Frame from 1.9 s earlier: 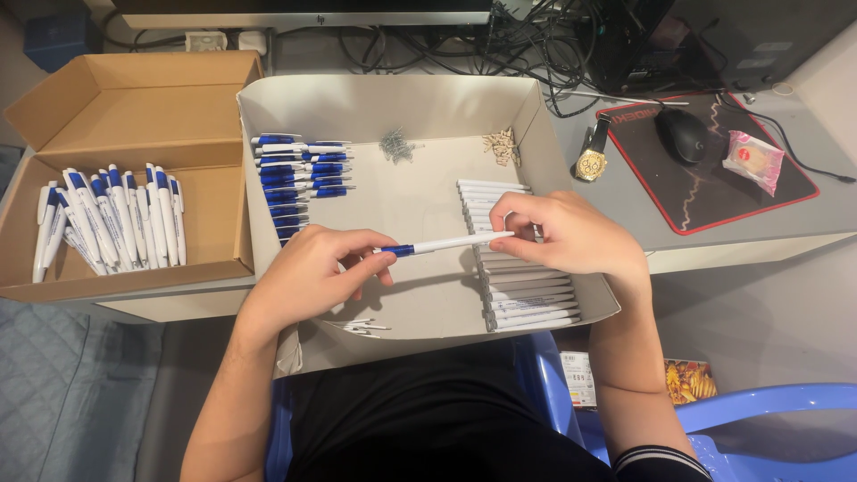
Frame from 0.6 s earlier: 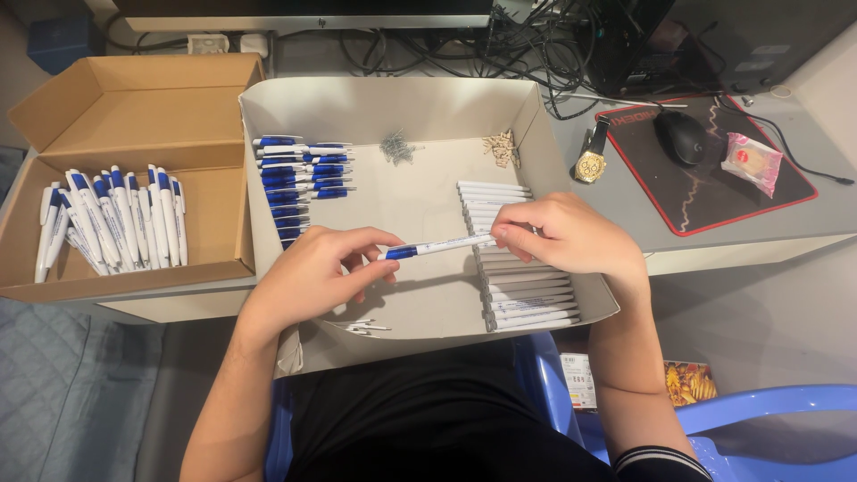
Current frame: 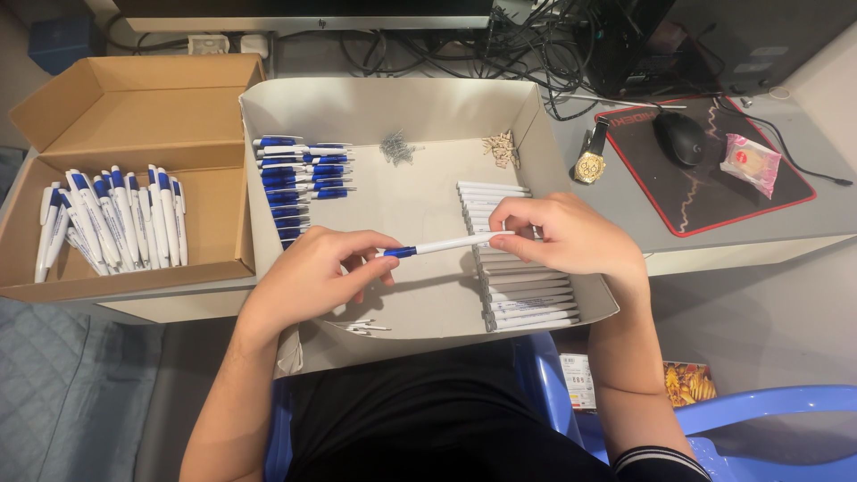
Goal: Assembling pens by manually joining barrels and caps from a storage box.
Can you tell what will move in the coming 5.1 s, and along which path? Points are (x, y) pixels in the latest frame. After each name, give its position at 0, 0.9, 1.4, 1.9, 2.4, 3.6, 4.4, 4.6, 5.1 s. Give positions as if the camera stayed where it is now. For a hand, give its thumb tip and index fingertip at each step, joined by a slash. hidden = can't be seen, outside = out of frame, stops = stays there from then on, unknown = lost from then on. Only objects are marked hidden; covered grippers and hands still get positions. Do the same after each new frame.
white pen barrel: (463, 241) (463, 242) (466, 238) (465, 236) (465, 236) (471, 219) (465, 233) stops
blue and white pen cap: (396, 252) (400, 254) (399, 246) (399, 244) (401, 244) (383, 218) (393, 131) (444, 113) (502, 119)
left hand: (385, 267)/(403, 259) (385, 261)/(402, 265) (382, 262)/(404, 251) (382, 255)/(400, 262) (382, 246)/(398, 272) (356, 222)/(386, 226) (376, 133)/(397, 128) (428, 112)/(440, 118) (489, 108)/(500, 110)

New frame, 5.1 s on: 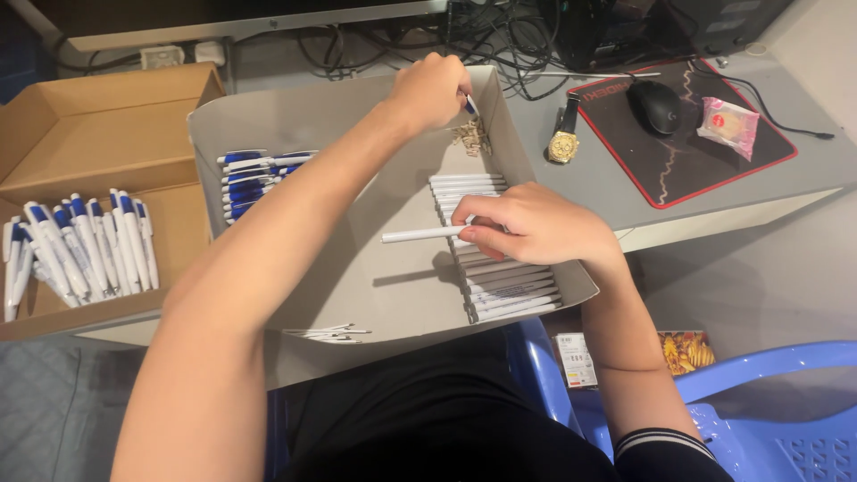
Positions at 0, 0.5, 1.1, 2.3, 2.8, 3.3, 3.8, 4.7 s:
white pen barrel: (431, 233) (432, 234) (431, 233) (433, 231) (435, 233) (426, 227) (408, 221) (427, 227)
blue and white pen cap: (470, 104) (437, 110) (300, 150) hidden hidden hidden hidden hidden
left hand: (454, 94)/(467, 96) (423, 105)/(427, 103) (276, 148)/(278, 143) (330, 208)/(342, 183) (388, 250)/(378, 255) (377, 239)/(368, 252) (369, 232)/(354, 255) (342, 256)/(346, 265)
right hand: (468, 230)/(471, 236) (466, 231)/(470, 237) (465, 232)/(467, 239) (468, 227)/(461, 236) (470, 226)/(460, 235) (434, 231)/(439, 230) (399, 238)/(403, 227) (411, 238)/(404, 227)

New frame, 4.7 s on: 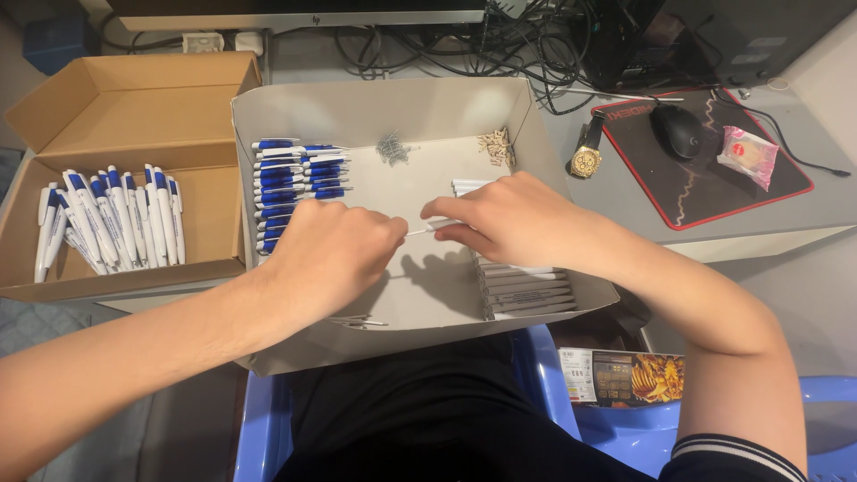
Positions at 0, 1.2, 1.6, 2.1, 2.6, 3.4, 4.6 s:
white pen barrel: (458, 222) (474, 205) (458, 165) hidden hidden hidden hidden
thin white ink refill: (418, 232) (390, 268) (359, 307) (344, 317) stops
left hand: (371, 244)/(374, 254) (329, 259)/(325, 271) (310, 275)/(308, 281) (282, 279)/(287, 299) (281, 279)/(287, 299) (294, 291)/(299, 295) (195, 222)/(165, 232)
right hand: (442, 231)/(435, 221) (467, 210)/(474, 216) (460, 168)/(459, 176) (451, 126)/(423, 143) (435, 118)/(412, 126) (436, 155)/(417, 163) (501, 275)/(492, 270)

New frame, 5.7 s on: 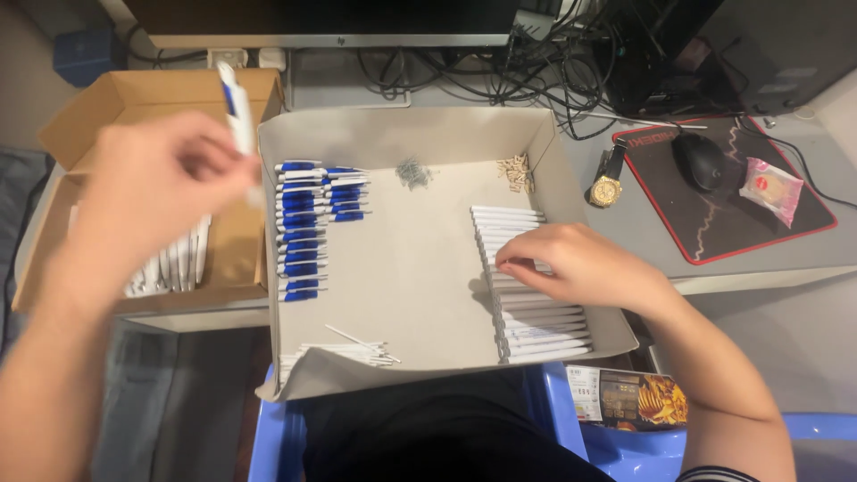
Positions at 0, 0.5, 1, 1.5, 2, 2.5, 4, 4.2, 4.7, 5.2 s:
white pen with blue cap: (241, 131) (437, 235) (444, 254) (450, 271) (452, 281) stops
left hand: (251, 179)/(253, 161) (446, 244)/(465, 225) (403, 264)/(427, 248) (391, 279)/(412, 267) (389, 306)/(405, 283) (395, 300)/(408, 284) (397, 295)/(415, 279) stops
right hand: (506, 269)/(501, 270) (483, 254)/(473, 237) (503, 255)/(497, 259) (509, 271)/(492, 269) (516, 270)/(508, 287) (513, 268)/(511, 290) (510, 268)/(508, 290) (509, 267)/(509, 291) (510, 270)/(517, 296) (510, 270)/(522, 296)

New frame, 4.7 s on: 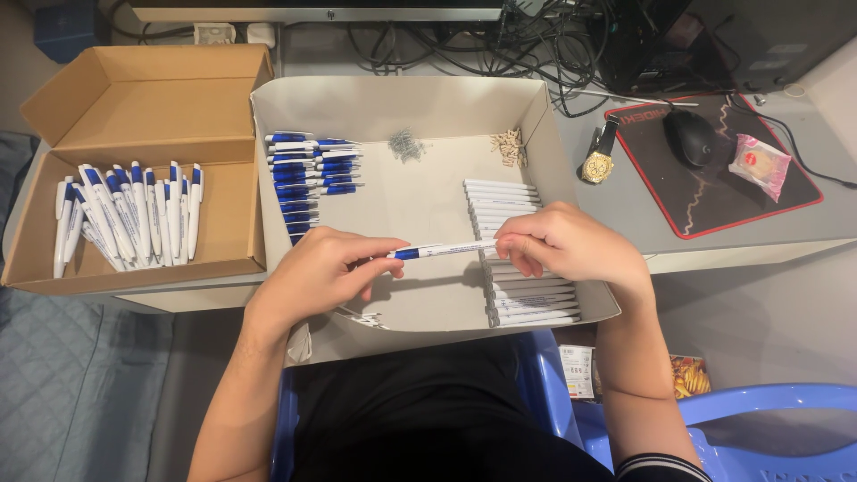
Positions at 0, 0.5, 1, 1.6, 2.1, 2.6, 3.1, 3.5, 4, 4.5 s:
white pen with blue cap: (450, 248) (451, 248) (450, 247) (449, 245) (448, 248) (446, 245) (450, 242) (444, 234) stops
left hand: (389, 265)/(410, 247) (388, 265)/(412, 249) (392, 264)/(412, 254) (391, 262)/(413, 245) (391, 266)/(410, 246) (391, 260)/(409, 251) (392, 254)/(411, 249) (400, 258)/(412, 237) (395, 249)/(405, 236) (388, 246)/(400, 232)
right hand: (503, 237)/(510, 263) (503, 237)/(515, 262) (501, 237)/(512, 260) (498, 231)/(507, 253) (502, 234)/(511, 259) (502, 233)/(514, 258) (503, 233)/(509, 250) (503, 227)/(512, 247) (502, 219)/(518, 244) (498, 218)/(514, 244)

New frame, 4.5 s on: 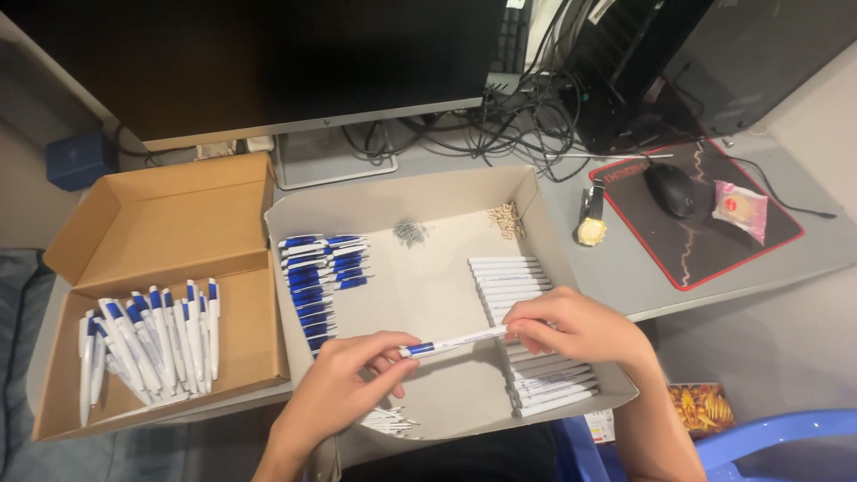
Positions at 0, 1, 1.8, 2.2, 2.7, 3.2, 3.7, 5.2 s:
left hand: (412, 369)/(421, 351) (417, 370)/(425, 357) (419, 369)/(423, 375) (418, 367)/(423, 381) (419, 368)/(425, 338) (418, 372)/(431, 347) (421, 373)/(433, 351) (420, 370)/(434, 372)

